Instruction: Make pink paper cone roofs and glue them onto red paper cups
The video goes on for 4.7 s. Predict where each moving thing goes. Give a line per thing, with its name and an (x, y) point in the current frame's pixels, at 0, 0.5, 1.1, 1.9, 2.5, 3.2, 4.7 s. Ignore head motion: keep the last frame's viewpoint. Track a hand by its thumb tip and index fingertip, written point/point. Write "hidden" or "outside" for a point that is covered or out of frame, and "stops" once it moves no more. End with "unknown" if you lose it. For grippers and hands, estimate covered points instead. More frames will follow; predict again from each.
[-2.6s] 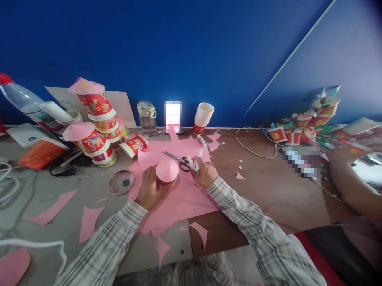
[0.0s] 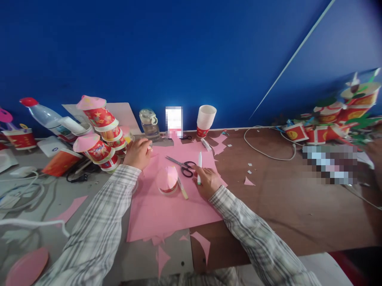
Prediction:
white marker with green end: (199, 168) (198, 168) (197, 168) (197, 168) (196, 187) (184, 207) (203, 164)
yellow marker cap: hidden hidden hidden (155, 145) (149, 175) (161, 181) (201, 152)
left hand: (151, 150)/(153, 142) (148, 162)/(154, 154) (150, 155)/(154, 149) (155, 147)/(156, 144) (146, 177)/(148, 169) (159, 183)/(160, 174) (173, 201)/(161, 170)
right hand: (195, 177)/(190, 167) (195, 179)/(189, 168) (194, 179)/(189, 167) (194, 179)/(189, 167) (190, 205)/(183, 185) (177, 230)/(168, 221) (192, 175)/(197, 164)

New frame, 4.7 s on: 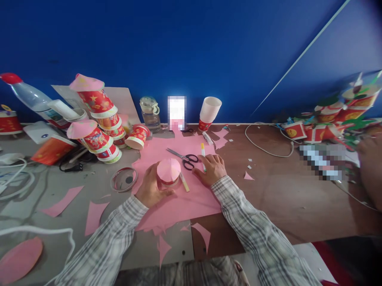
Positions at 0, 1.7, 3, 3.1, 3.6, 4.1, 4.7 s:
white marker with yellow end: (184, 181) (184, 181) (177, 183) (169, 192) (149, 188) (168, 203) (198, 193)
left hand: (174, 193)/(163, 162) (174, 183)/(166, 168) (141, 192)/(151, 165) (158, 200)/(169, 184) (135, 182)/(146, 181) (172, 212)/(177, 198) (170, 192)/(157, 158)
right hand: (193, 169)/(198, 157) (208, 172)/(196, 171) (193, 197)/(181, 181) (185, 210)/(175, 192) (190, 173)/(186, 168) (174, 213)/(168, 206) (190, 195)/(180, 183)

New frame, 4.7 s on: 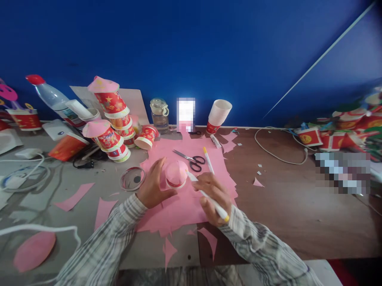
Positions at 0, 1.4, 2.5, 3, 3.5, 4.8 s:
white marker with yellow end: (209, 198) (200, 197) (200, 197) (199, 197) (202, 197) (204, 199)
left hand: (178, 194)/(166, 159) (183, 186)/(173, 166) stops
right hand: (200, 199)/(191, 185) (192, 192)/(188, 186) (192, 192)/(188, 186) (191, 194)/(187, 188) (194, 194)/(189, 189) (197, 197)/(192, 191)

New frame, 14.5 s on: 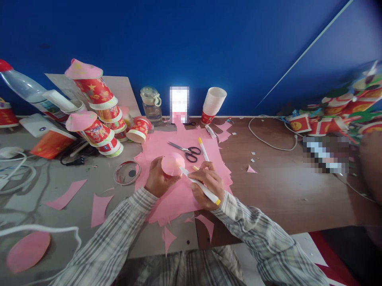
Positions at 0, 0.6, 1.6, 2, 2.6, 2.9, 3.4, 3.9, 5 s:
white marker with yellow end: (201, 187) (201, 188) (201, 187) (200, 187) (200, 188) (200, 187) (200, 186) (199, 186) (216, 186)
right hand: (193, 184)/(188, 178) (193, 183)/(188, 178) (192, 183)/(187, 178) (190, 185)/(186, 179) (191, 185)/(187, 179) (191, 187)/(186, 179) (190, 186)/(186, 179) (190, 186)/(185, 178) (198, 197)/(184, 186)

